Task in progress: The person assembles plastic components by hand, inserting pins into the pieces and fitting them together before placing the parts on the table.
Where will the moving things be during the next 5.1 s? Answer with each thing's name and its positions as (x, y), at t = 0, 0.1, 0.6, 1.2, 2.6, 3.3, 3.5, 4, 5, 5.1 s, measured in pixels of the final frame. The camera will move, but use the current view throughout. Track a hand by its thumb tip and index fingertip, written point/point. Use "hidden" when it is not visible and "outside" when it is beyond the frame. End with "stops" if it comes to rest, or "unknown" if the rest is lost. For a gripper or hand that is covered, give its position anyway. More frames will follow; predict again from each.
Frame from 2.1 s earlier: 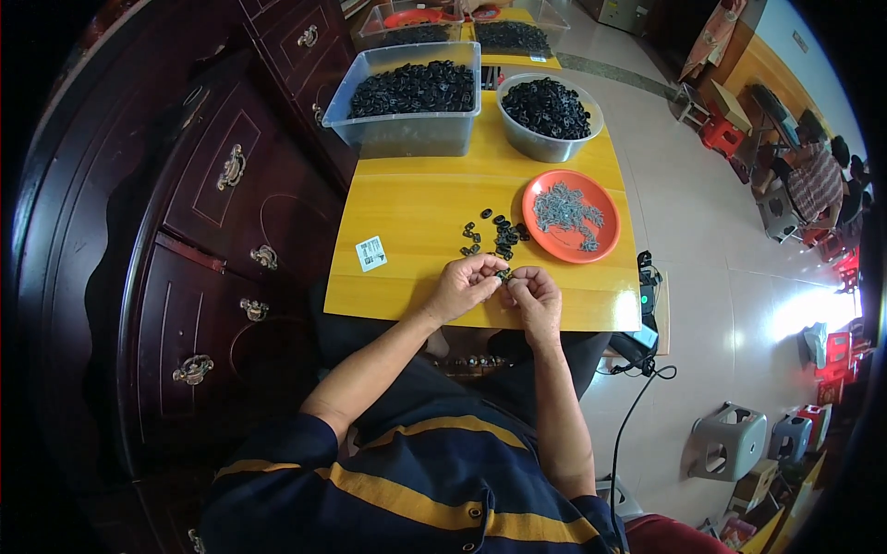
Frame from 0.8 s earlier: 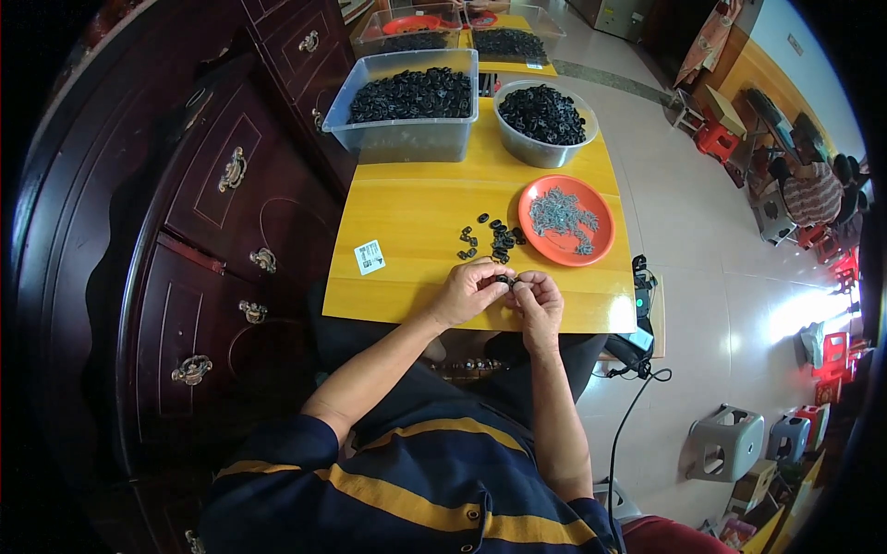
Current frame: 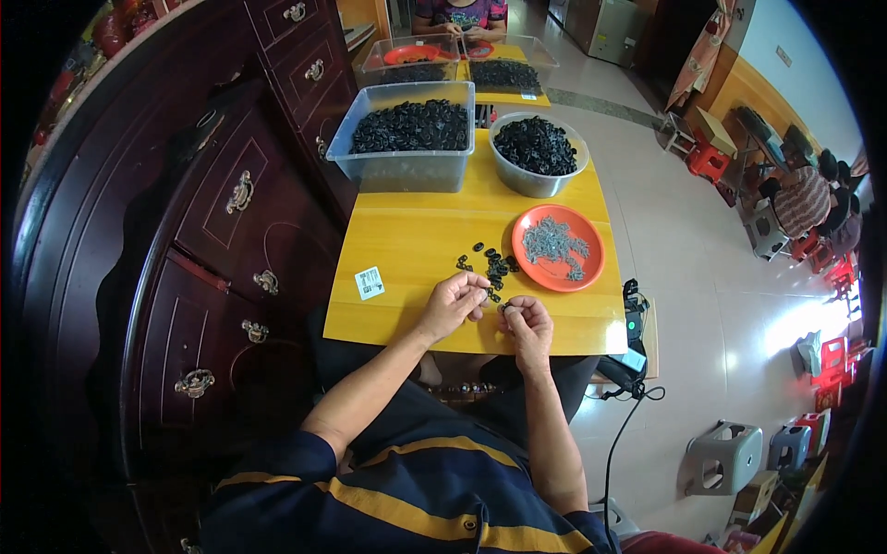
black oval plastic cap: (504, 306) (506, 306) (501, 308) (503, 307) (503, 308) (503, 306) (503, 304) (502, 307) (488, 301) (483, 300)

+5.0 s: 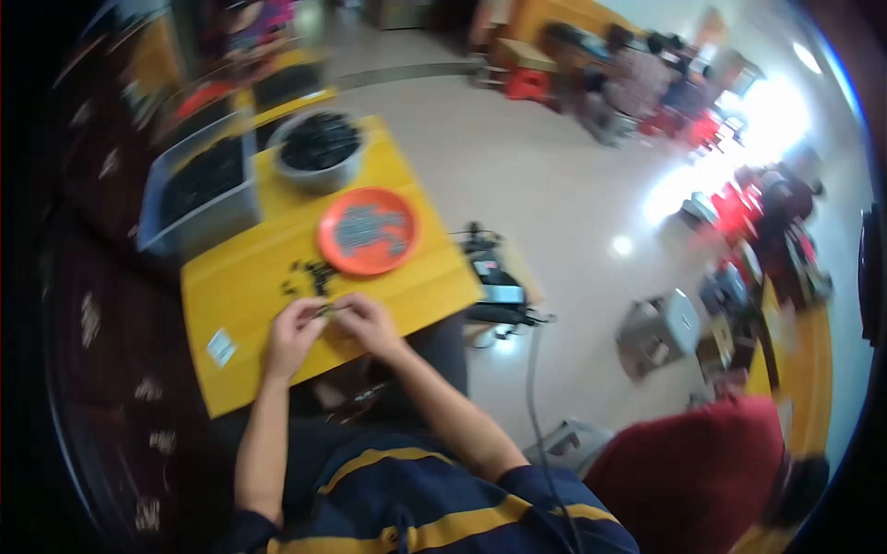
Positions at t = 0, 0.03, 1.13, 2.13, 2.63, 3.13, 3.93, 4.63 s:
black plastic buckle frame: (323, 310) (317, 312) (326, 313) (342, 312) stops

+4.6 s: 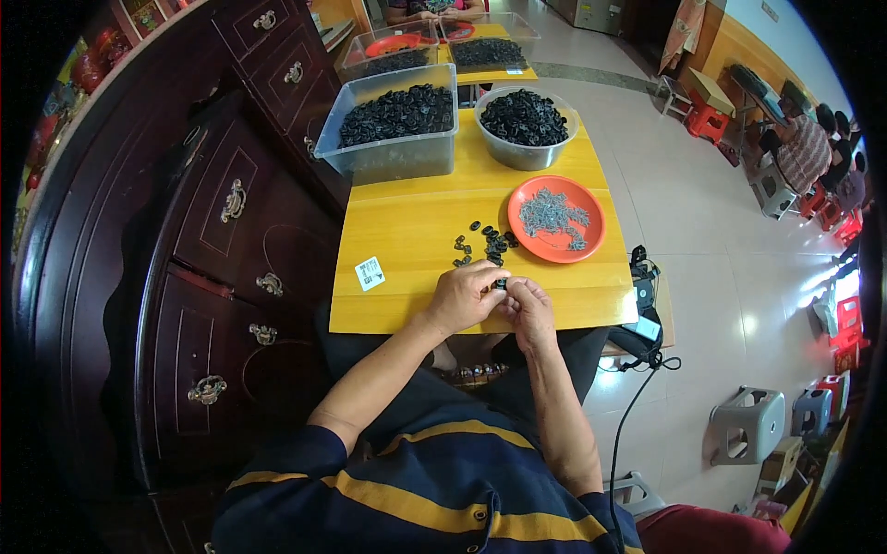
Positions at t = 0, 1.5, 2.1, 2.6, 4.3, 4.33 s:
left hand: (502, 293)/(506, 273) (504, 282)/(509, 267) (497, 281)/(498, 273) (422, 167)/(422, 147) (470, 249)/(469, 247) (470, 248)/(469, 248)
right hand: (512, 280)/(508, 284) (516, 274)/(510, 278) (510, 279)/(505, 284) (540, 281)/(536, 284) (533, 279)/(533, 282) (533, 279)/(533, 282)

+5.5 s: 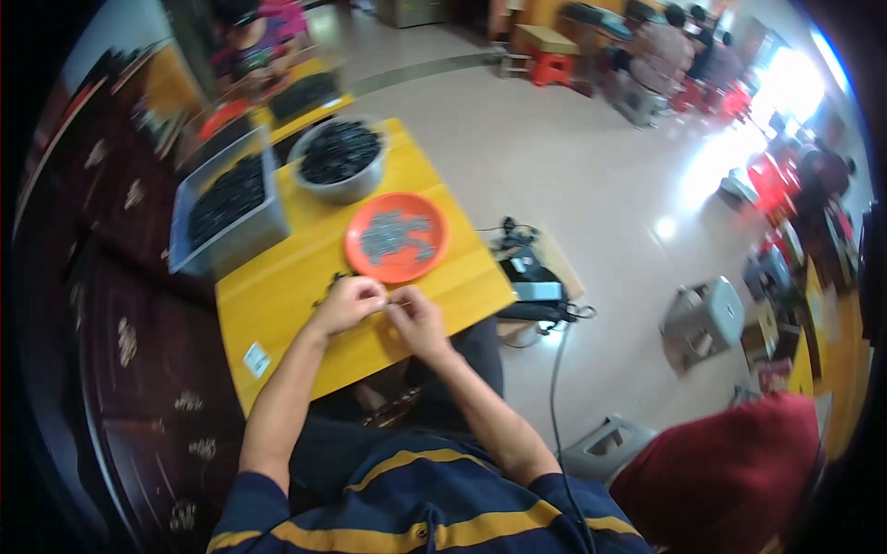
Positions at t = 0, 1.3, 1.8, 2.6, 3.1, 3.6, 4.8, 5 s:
left hand: (386, 303)/(383, 306) (404, 257)/(402, 258) (367, 300)/(365, 301) (355, 354)/(358, 352) stops
right hand: (389, 306)/(393, 302) (391, 306)/(394, 301) (390, 305)/(395, 301) (393, 299)/(397, 295) (399, 291)/(399, 288) (398, 288)/(401, 286) (389, 290)/(395, 284) (388, 293)/(394, 286)

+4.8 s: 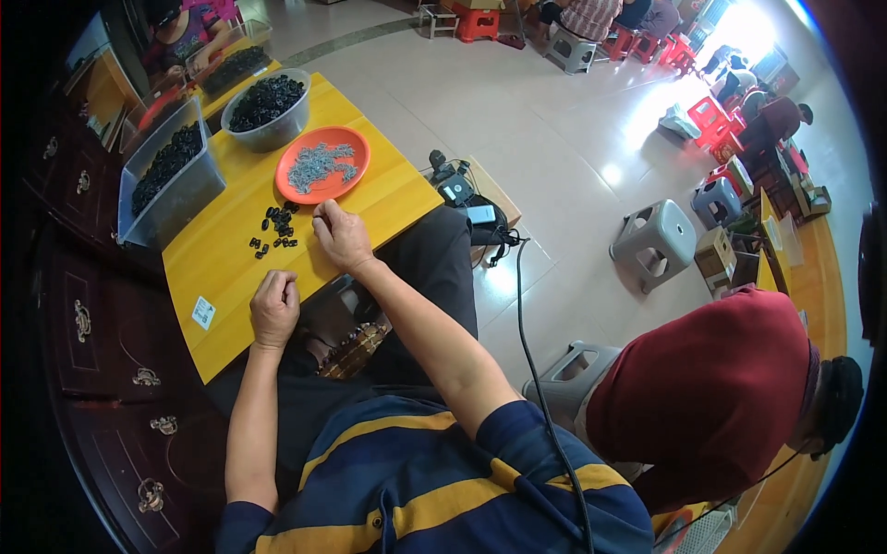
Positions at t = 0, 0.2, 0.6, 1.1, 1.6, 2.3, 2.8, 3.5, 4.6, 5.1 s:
left hand: (288, 282)/(291, 279) (287, 285)/(290, 282) (277, 292)/(280, 288) (272, 288)/(276, 285) (263, 290)/(267, 284) (261, 294)/(265, 289) (273, 292)/(275, 286) (256, 374)/(258, 370) (299, 364)/(298, 363) (310, 351)/(309, 350)
right hand: (317, 220)/(322, 214) (316, 224)/(322, 217) (307, 226)/(312, 221) (303, 232)/(308, 225) (296, 235)/(299, 231) (290, 244)/(294, 240) (304, 237)/(307, 235) (312, 230)/(315, 229) (329, 219)/(332, 220) (324, 225)/(321, 219)

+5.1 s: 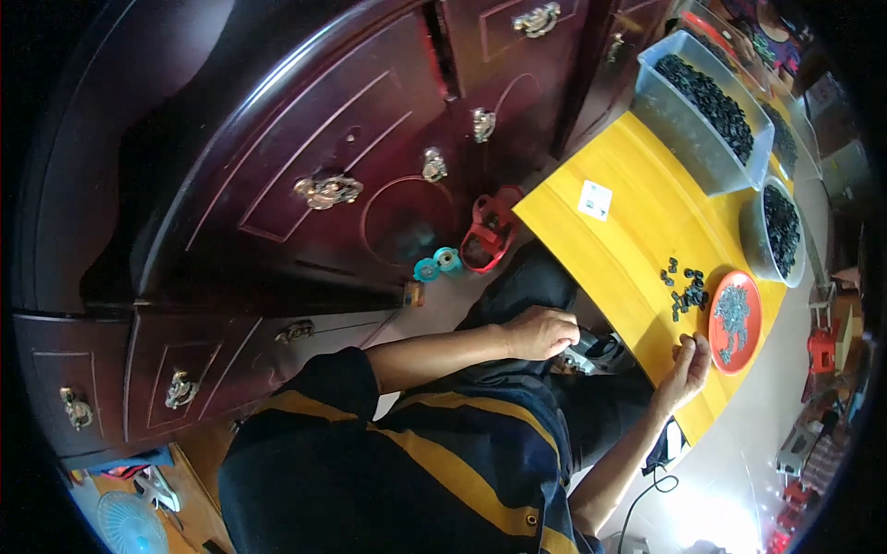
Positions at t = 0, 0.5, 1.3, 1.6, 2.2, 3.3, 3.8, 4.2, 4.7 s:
black plastic buckle frame: hidden (689, 271) (689, 271) (689, 271) (689, 271) (687, 269) (692, 295) (666, 314) (670, 317)
left hand: (569, 342)/(569, 341) (640, 315)/(657, 305) (674, 333)/(688, 317) (673, 333)/(689, 322) (676, 335)/(690, 327) (680, 271)/(682, 266) (682, 298)/(687, 291) (657, 318)/(665, 313) (657, 322)/(671, 313)
right hand: (691, 344)/(694, 336) (680, 340)/(683, 332) (673, 347)/(678, 342) (673, 347)/(677, 341) (673, 345)/(675, 341) (674, 345)/(677, 342) (679, 345)/(682, 340) (677, 337)/(679, 331) (676, 338)/(678, 333)

